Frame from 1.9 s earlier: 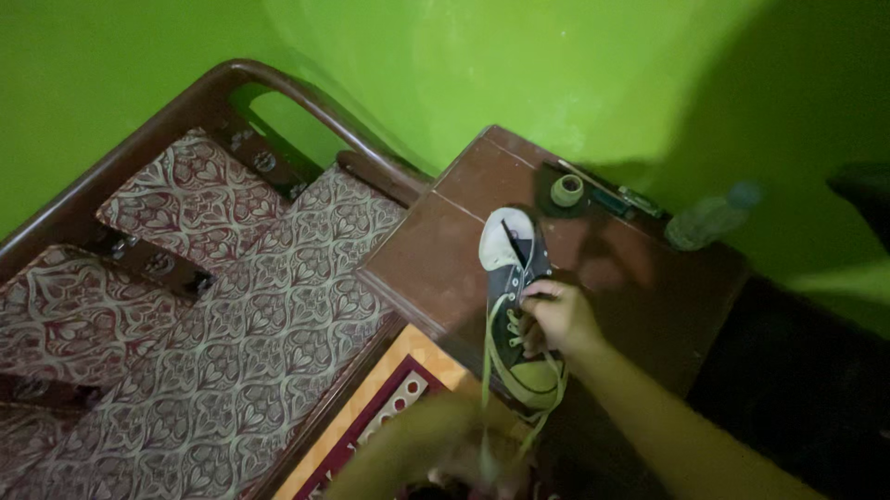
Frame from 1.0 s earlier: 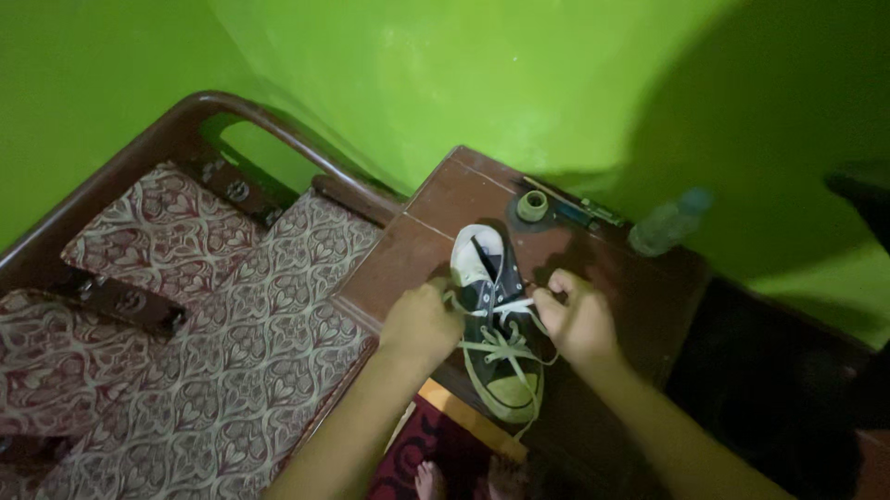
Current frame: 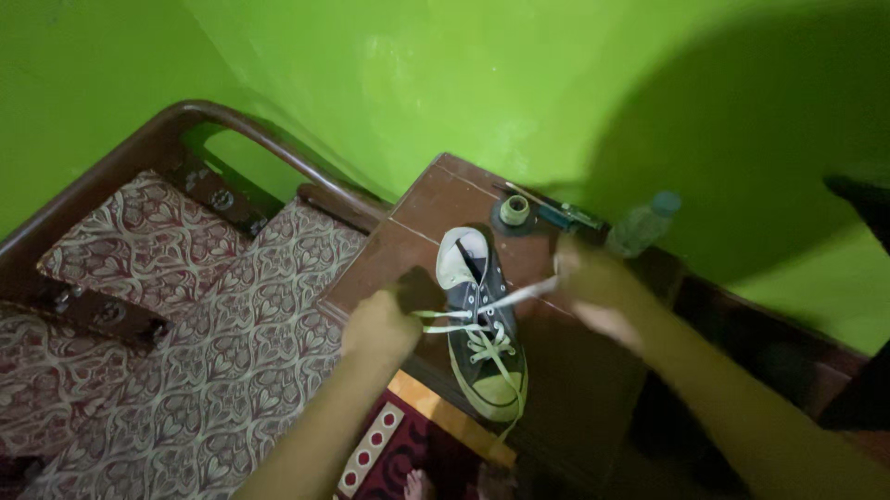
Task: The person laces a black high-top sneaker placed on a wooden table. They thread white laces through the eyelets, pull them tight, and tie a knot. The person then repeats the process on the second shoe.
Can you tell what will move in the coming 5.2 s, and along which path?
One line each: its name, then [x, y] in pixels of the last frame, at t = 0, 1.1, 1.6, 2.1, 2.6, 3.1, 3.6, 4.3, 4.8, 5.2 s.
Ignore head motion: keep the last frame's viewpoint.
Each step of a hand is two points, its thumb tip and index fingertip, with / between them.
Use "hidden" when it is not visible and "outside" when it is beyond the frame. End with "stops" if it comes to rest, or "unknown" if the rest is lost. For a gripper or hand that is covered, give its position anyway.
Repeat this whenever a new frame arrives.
black high-top sneaker: [481, 322] [458, 319] [465, 303] [465, 303] [470, 293] stops
white shoelace: [485, 331] [439, 342] [471, 324] [469, 319] [480, 321] [476, 310] [477, 315] [531, 330] [532, 332] [525, 339]
left hand: [414, 317]/[398, 301] [427, 312]/[442, 325] [402, 329]/[408, 340] [397, 353]/[390, 357] [462, 334]/[474, 311] [443, 319]/[444, 318] [440, 334]/[439, 330] [484, 310]/[470, 310] [507, 309]/[485, 307] [493, 297]/[484, 284]
right hand: [564, 271]/[562, 268] [423, 292]/[418, 297] [457, 396]/[458, 411] [487, 358]/[501, 353] [484, 336]/[487, 346] [697, 157]/[671, 141] [796, 136]/[773, 144] [555, 279]/[543, 293] [533, 298]/[523, 302] [520, 291]/[520, 305]

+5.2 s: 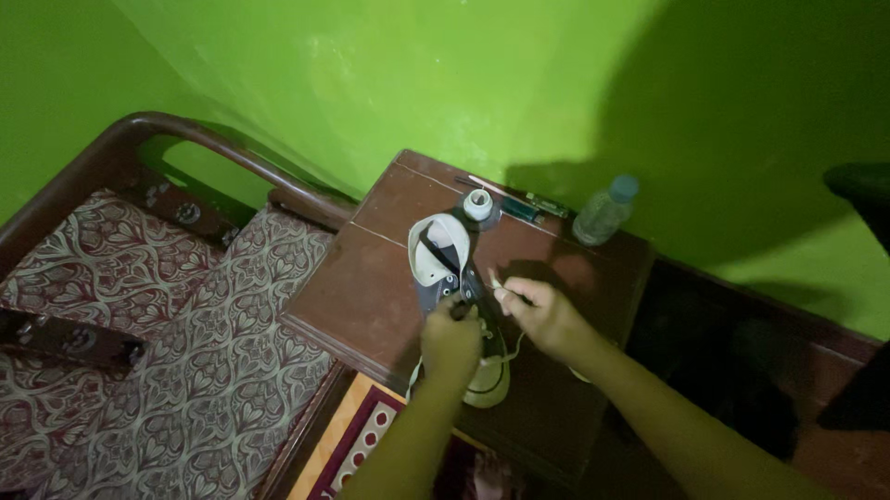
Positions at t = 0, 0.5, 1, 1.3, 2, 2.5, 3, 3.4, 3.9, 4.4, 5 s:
black high-top sneaker: [458, 303] [460, 313] [459, 314] [460, 314] [464, 316] [465, 317] [464, 316] [466, 321] [465, 320] [456, 324] [456, 316]
white shoelace: [512, 347] [483, 342] [479, 339] [479, 339] [484, 344] [482, 340] [481, 341] [484, 347] [481, 344] [462, 363] [462, 335]
left hand: [475, 305]/[466, 291] [463, 308]/[462, 303] [461, 307]/[464, 300] [461, 310]/[467, 300] [472, 315]/[466, 306] [470, 312]/[465, 305] [470, 312]/[468, 305] [468, 311]/[469, 304] [465, 315]/[468, 312] [448, 310]/[446, 308] [471, 371]/[419, 299]
right hand: [503, 297]/[504, 312] [495, 313]/[493, 310] [498, 296]/[496, 300] [490, 301]/[486, 302] [483, 318]/[482, 317] [491, 308]/[494, 301] [488, 307]/[491, 302] [484, 309]/[488, 304] [477, 303]/[477, 306] [468, 323]/[451, 301] [460, 281]/[457, 292]

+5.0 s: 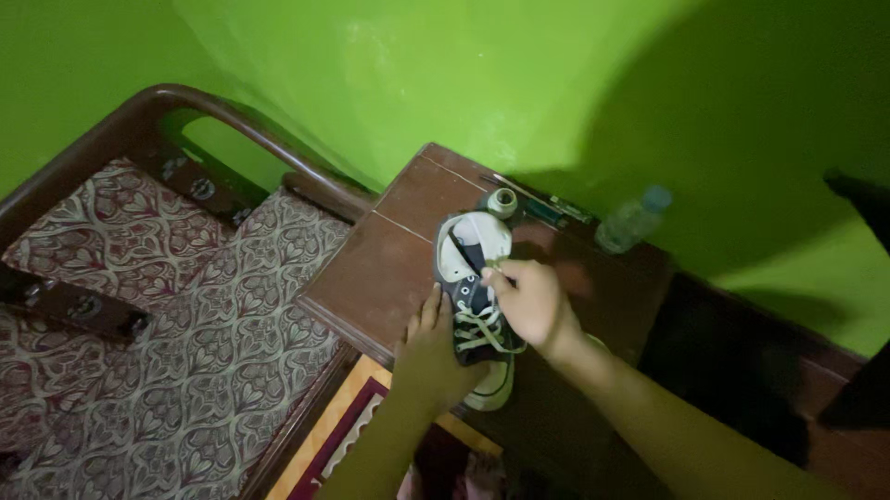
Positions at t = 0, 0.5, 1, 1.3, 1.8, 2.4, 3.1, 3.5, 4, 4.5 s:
black high-top sneaker: [476, 308] [470, 306] [469, 308] [469, 308] [460, 303] [471, 311] [490, 301] [494, 313] [484, 324] [477, 333]
white shoelace: [481, 326] [476, 319] [475, 321] [472, 325] [463, 317] [472, 328] [464, 361] [466, 372] [480, 358] [474, 359]
left hand: [487, 363]/[440, 289] [480, 372]/[433, 293] [481, 370]/[434, 294] [483, 369]/[433, 292] [473, 355]/[420, 289] [446, 315]/[444, 309] [450, 324]/[461, 323] [447, 325]/[449, 319] [452, 314]/[449, 310] [450, 313]/[449, 307]
right hand: [484, 273]/[479, 285] [510, 283]/[527, 295] [511, 284]/[535, 308] [549, 198]/[537, 223] [676, 225]/[651, 230] [591, 256]/[583, 251] [454, 308]/[440, 312] [482, 313]/[482, 298] [477, 303]/[470, 300] [470, 311]/[465, 308]

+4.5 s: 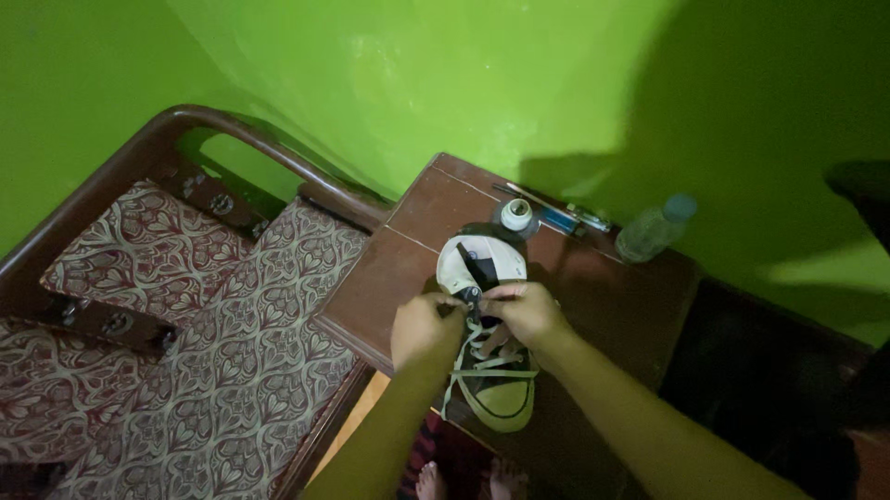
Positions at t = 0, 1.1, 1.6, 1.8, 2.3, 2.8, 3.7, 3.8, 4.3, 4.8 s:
black high-top sneaker: [489, 331] [488, 325] [493, 324] [485, 323] [488, 323] [476, 314] [481, 305] stops
white shoelace: [487, 356] [478, 350] [495, 333] [486, 330] [491, 329] [483, 333] [469, 314] [475, 320] [488, 317] [494, 317]
left hand: [464, 308]/[462, 303] [477, 290]/[452, 296] [467, 289]/[448, 291] [461, 287]/[444, 291] [460, 290]/[442, 287] [460, 290]/[440, 304] [416, 336]/[421, 347] [416, 334]/[418, 343] [418, 338]/[411, 349] [427, 326]/[417, 329]
right hand: [484, 308]/[478, 305] [481, 308]/[476, 309] [505, 244]/[501, 241] [552, 260]/[553, 258] [539, 236]/[522, 214] [511, 390]/[498, 393] [477, 318]/[485, 323] [484, 310]/[487, 317] [682, 215]/[670, 199] [801, 237]/[798, 242]

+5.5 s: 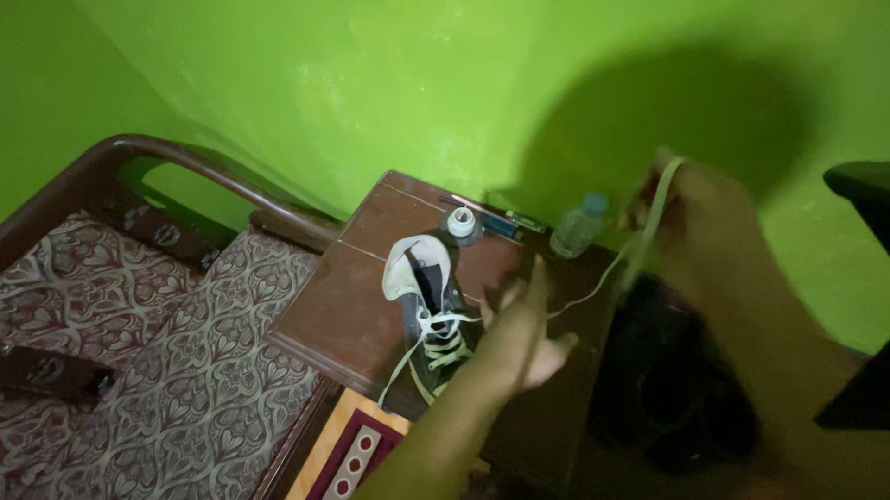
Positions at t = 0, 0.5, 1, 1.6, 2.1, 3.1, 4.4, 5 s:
black high-top sneaker: [432, 319] [432, 319] [460, 313] [455, 325] [450, 333] [447, 332] [444, 318] [445, 324]
white shoelace: [444, 339] [540, 350] [482, 331] [464, 339] [453, 340] [453, 341] [448, 324] [449, 328]
left hand: [572, 339]/[541, 264] [505, 333]/[503, 302] [450, 291]/[428, 265] [466, 289]/[440, 284] [443, 288]/[434, 296] [448, 304]/[443, 299] [457, 374]/[412, 315] [458, 382]/[412, 326]
right hand: [667, 163]/[648, 187] [707, 192]/[700, 210] [532, 288]/[525, 298] [494, 303]/[492, 308] [467, 301]/[464, 303] [460, 300]/[459, 297] [512, 294]/[515, 308] [522, 261]/[521, 260]

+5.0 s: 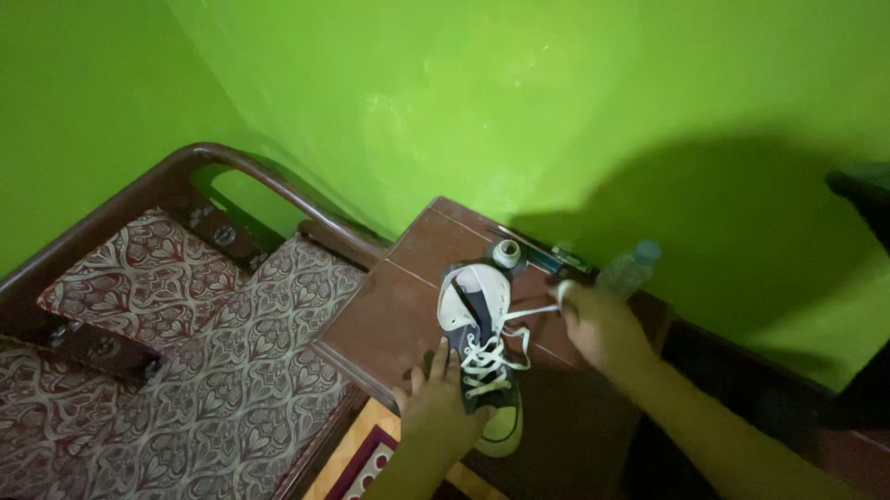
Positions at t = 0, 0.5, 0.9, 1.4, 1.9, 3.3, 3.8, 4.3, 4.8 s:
black high-top sneaker: [481, 357] [483, 355] [482, 351] [484, 366] [476, 359] [442, 347] [429, 322] [448, 341] [444, 315]
white shoelace: [485, 361] [488, 359] [486, 358] [489, 371] [481, 363] [455, 366] [418, 350] [445, 367] [443, 338]
left hand: [490, 419]/[448, 354] [490, 416]/[449, 352] [489, 414]/[448, 348] [483, 414]/[454, 369] [435, 313]/[441, 333] [466, 388]/[474, 359] [458, 340]/[480, 349] [446, 364]/[458, 368] [468, 373]/[481, 373]
right hand: [566, 303]/[564, 301] [559, 280]/[544, 281] [553, 388]/[555, 407] [572, 347]/[570, 347] [562, 305]/[555, 317] [476, 383]/[485, 377] [486, 381]/[498, 367] [529, 369]/[538, 371] [575, 294]/[562, 282]

